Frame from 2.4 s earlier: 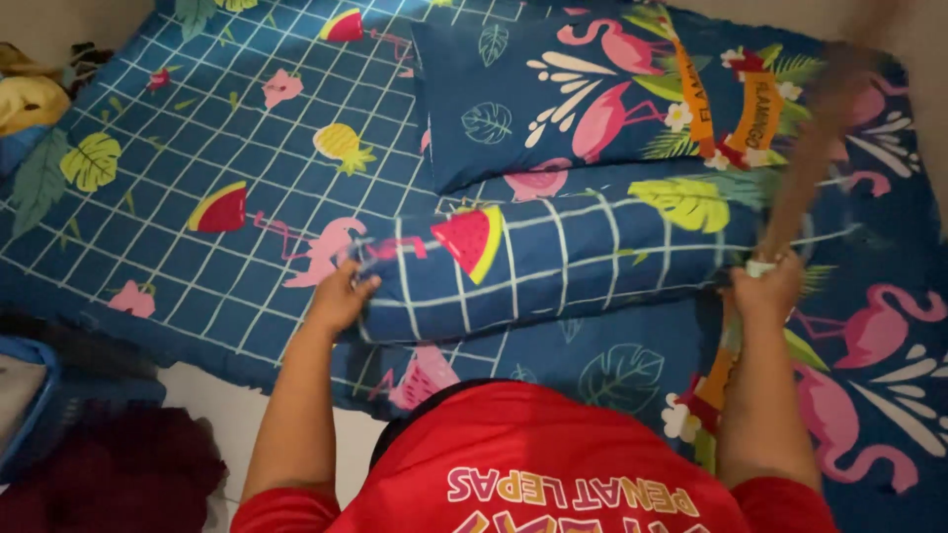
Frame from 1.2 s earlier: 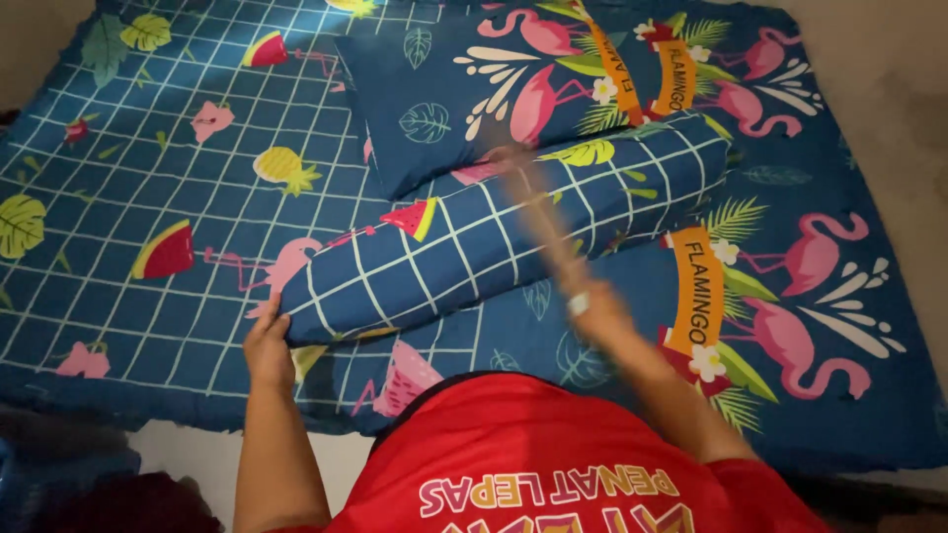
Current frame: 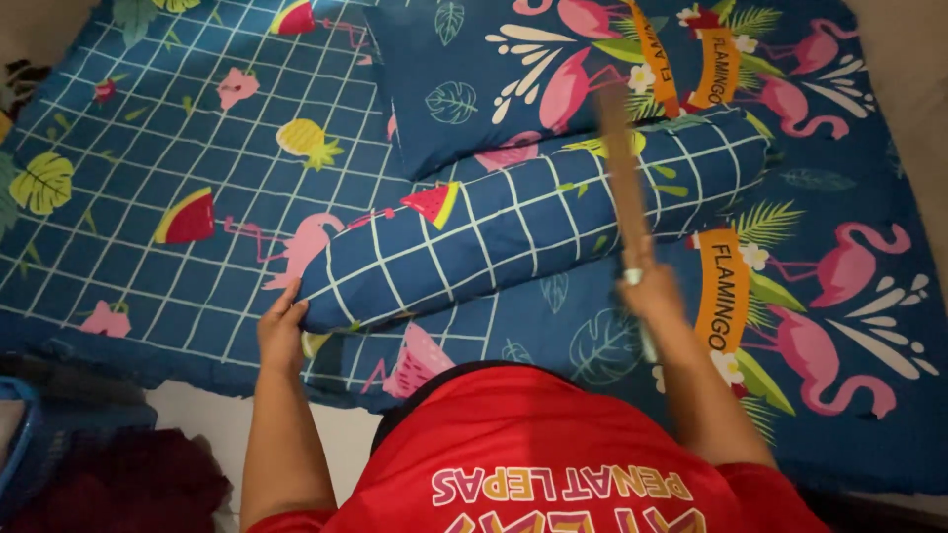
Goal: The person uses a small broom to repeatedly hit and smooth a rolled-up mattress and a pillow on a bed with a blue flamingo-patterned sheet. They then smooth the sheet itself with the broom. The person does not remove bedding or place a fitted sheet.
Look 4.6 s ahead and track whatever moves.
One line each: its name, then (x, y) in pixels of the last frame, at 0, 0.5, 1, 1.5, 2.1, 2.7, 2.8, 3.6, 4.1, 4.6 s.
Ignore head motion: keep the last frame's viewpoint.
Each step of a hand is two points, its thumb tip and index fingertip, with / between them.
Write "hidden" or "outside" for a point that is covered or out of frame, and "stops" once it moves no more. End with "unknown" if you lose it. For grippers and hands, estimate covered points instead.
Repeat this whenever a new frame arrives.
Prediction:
small stick broom with pale green handle: (630, 215) (605, 202) (700, 182) (505, 267) (625, 253) (677, 250) (604, 266) (601, 247) (636, 163) (640, 171)
blue grid-patterned bolster: (536, 222) (550, 219) (575, 240) (572, 251) (581, 263) (578, 269) (577, 264) (581, 267) (585, 264) (579, 276)
left hand: (308, 300)/(295, 279) (327, 254)/(319, 232) (413, 283)/(408, 266) (387, 299)/(375, 282) (380, 326)/(372, 329) (370, 323)/(363, 330) (371, 326)/(366, 333) (371, 335)/(369, 311) (373, 319)/(365, 308) (393, 317)/(373, 297)
right hand: (611, 295)/(627, 260) (603, 296)/(634, 237) (674, 265)/(722, 218) (557, 362)/(559, 320) (613, 345)/(632, 326) (630, 331)/(681, 285) (588, 364)/(609, 337) (616, 317)/(626, 281) (651, 257)/(685, 204) (658, 261)/(666, 232)

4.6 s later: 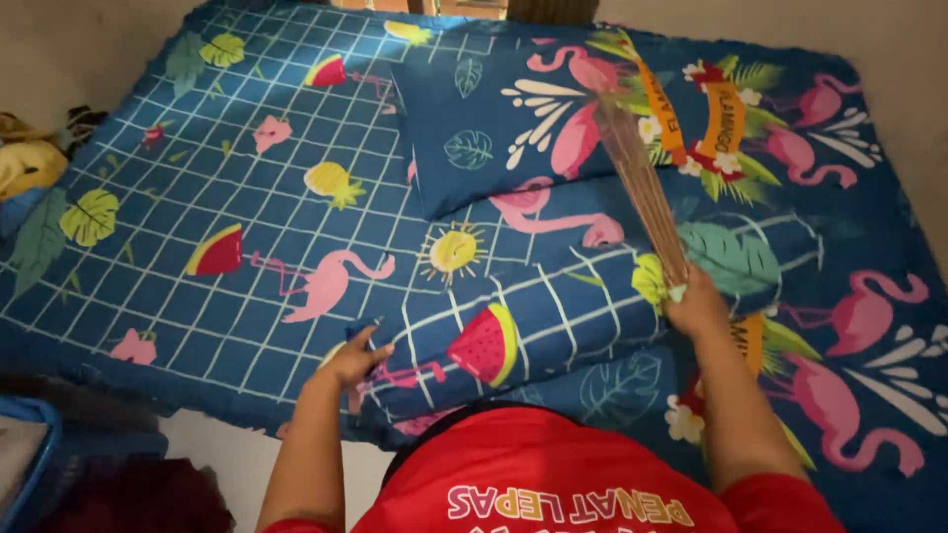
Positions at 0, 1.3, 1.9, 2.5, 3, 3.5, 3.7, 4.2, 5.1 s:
small stick broom with pale green handle: (649, 210) (681, 228) (614, 254) (511, 212) (375, 216) (277, 227) (297, 229) (311, 205) (311, 205)
blue grid-patterned bolster: (590, 311) (553, 254) (545, 256) (540, 249) (540, 249) (540, 249) (540, 249) (526, 242) (549, 210)
left hand: (405, 348)/(387, 328) (353, 318)/(347, 296) (327, 331)/(315, 310) (327, 339)/(325, 324) (397, 380)/(391, 340) (292, 321)/(289, 313) (304, 318)/(294, 312) (376, 343)/(403, 279) (335, 280)/(347, 261)
right hand: (667, 298)/(675, 270) (657, 308)/(689, 268) (598, 334)/(626, 280) (504, 302)/(529, 233) (354, 325)/(385, 250) (467, 356)/(481, 326) (493, 374)/(514, 347) (489, 355)/(512, 303) (588, 252)/(585, 248)

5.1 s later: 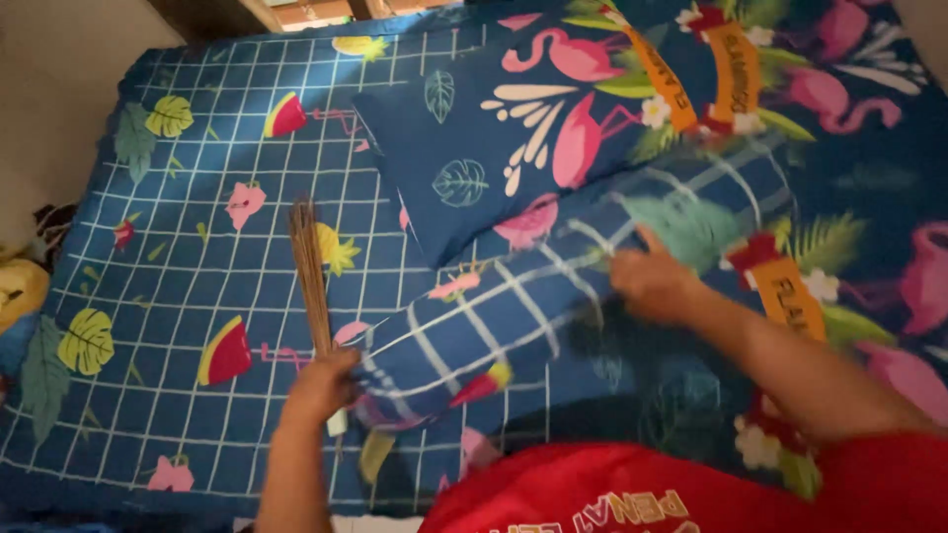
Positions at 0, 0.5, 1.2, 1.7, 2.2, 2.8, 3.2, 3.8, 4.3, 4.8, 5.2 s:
blue grid-patterned bolster: (570, 274) (396, 461) stops
blue flamingo-print pillow: (526, 133) (526, 133) (517, 138) (552, 345) (536, 341) (549, 316) (552, 314) (551, 338) (539, 339) (529, 348) (530, 342)
left hand: (355, 386)/(363, 360) (419, 237)/(390, 227) (367, 209)/(341, 196) (357, 487)/(356, 461) (381, 514)/(380, 491) (488, 429)/(490, 398) (399, 423)/(357, 398) (397, 449)/(366, 423) (329, 413)/(313, 394) (357, 410)/(338, 396) (347, 424)/(331, 403)
right hand: (618, 294)/(613, 287) (656, 143)/(664, 165) (678, 80)/(684, 65) (761, 409)/(762, 395) (522, 426)/(493, 386) (731, 286)/(767, 253) (742, 279)/(777, 252) (718, 283)/(747, 250) (786, 306)/(794, 306) (794, 321)/(829, 313) (775, 305)/(785, 317)

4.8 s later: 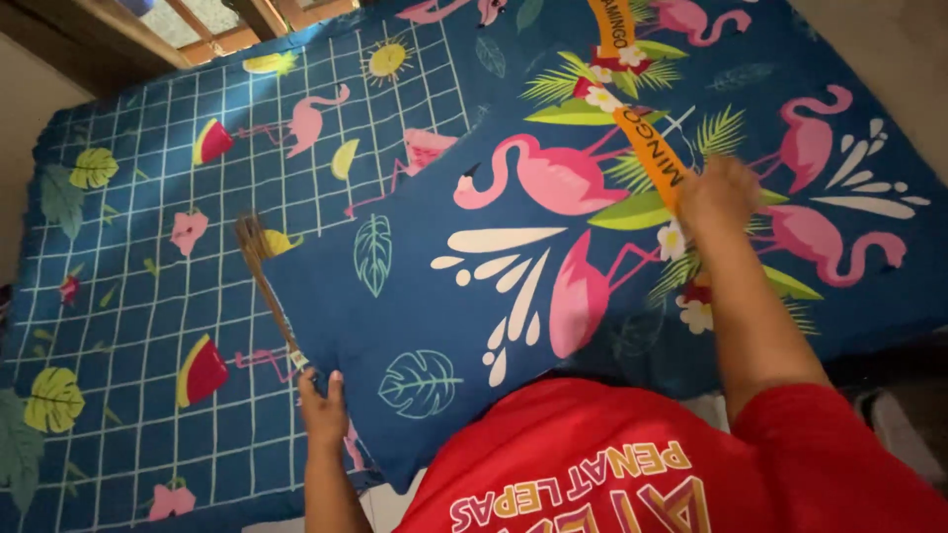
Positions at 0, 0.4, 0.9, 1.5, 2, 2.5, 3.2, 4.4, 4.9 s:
blue grid-patterned bolster: (380, 405) (380, 405) (380, 405) (380, 405) (380, 405) (380, 405) (380, 405) (556, 205) (531, 229)
blue flamingo-print pillow: (481, 281) (479, 277) (463, 269) (503, 282) (494, 260) (494, 274) (514, 253) (735, 42) (762, 29)
left hand: (335, 372)/(314, 368) (327, 384)/(309, 373) (298, 361)/(281, 334) (304, 358)/(293, 340) (422, 403)/(419, 379) (507, 333)/(495, 337) (485, 353)/(490, 351) (685, 132)/(669, 107) (638, 159)/(624, 127)
right hand: (682, 183)/(707, 169) (666, 176)/(681, 189) (659, 169)/(659, 161) (679, 312)/(700, 291) (650, 169)/(702, 127) (652, 215)/(651, 153) (652, 160)/(641, 146) (882, 88)/(900, 129) (873, 101)/(926, 99)

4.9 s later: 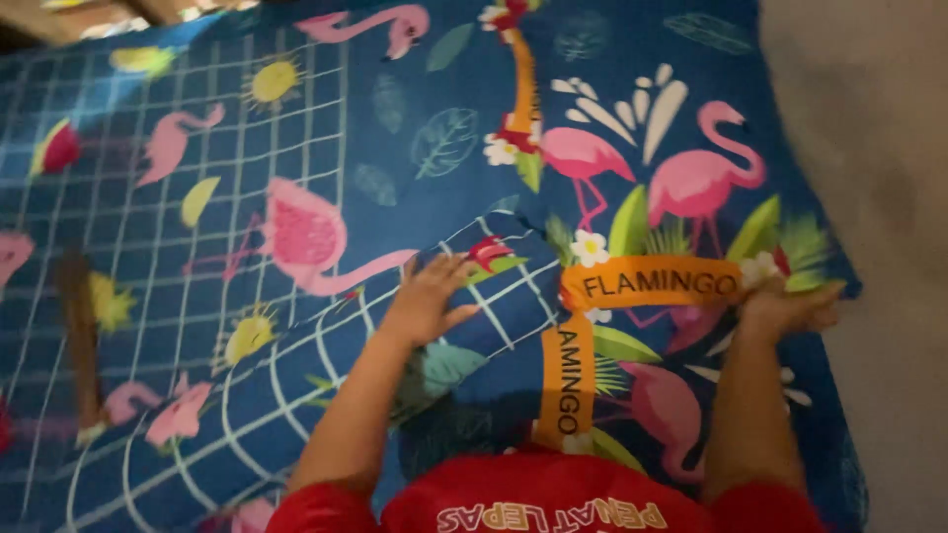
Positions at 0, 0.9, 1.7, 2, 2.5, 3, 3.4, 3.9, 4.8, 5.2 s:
blue grid-patterned bolster: (318, 385) (343, 458) (326, 496) (329, 480) (297, 513) (269, 523) (275, 526) outside (326, 493) (579, 333)
blue flamingo-print pillow: (674, 155) (646, 236) stops
left hand: (473, 310)/(469, 265) outside/(201, 530) outside/(83, 510) outside (91, 531)/outside (140, 510)/(138, 470) (59, 514)/(67, 494) outside outside/(250, 508) (262, 445)/(272, 309)
right hand: (779, 271)/(832, 288) (611, 338)/(628, 320) (582, 391)/(628, 378) (610, 388)/(621, 398) (592, 430)/(609, 430) (370, 464)/(393, 423) (457, 437)/(483, 400) (458, 438)/(485, 384) (440, 476)/(442, 448) (729, 294)/(718, 305)

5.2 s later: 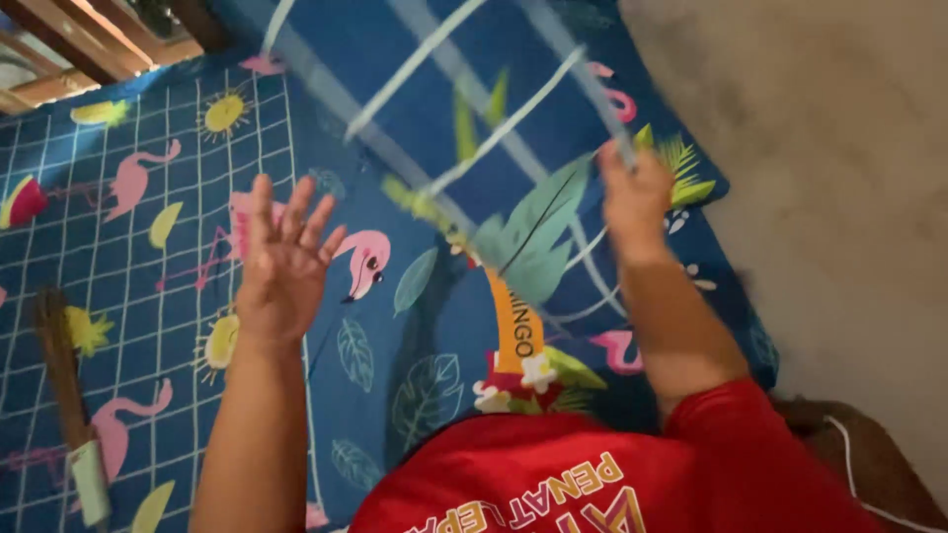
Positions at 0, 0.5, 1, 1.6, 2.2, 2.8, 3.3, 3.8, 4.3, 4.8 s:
small stick broom with pale green handle: (70, 403) (70, 403) (70, 403) (70, 403) (43, 411) (236, 339) (431, 241) (244, 380) (323, 217) (249, 321)
blue grid-patterned bolster: (474, 126) (622, 65) (610, 81) hidden hidden (524, 296) (524, 296) hidden hidden hidden
left hand: (264, 263)/(259, 184) (347, 271)/(330, 247) (358, 395)/(339, 372) (312, 502)/(301, 471) (132, 477)/(122, 466) (281, 470)/(271, 446) (271, 515)/(260, 479) (224, 530)/(197, 525) outside outside
right hand: (608, 147)/(608, 165) (690, 73)/(716, 68) (653, 126)/(671, 113) (473, 395)/(469, 359) (420, 468)/(420, 439) (259, 430)/(269, 414) (451, 335)/(471, 307) (337, 432)/(332, 406) (363, 296)/(367, 271) (307, 383)/(313, 350)

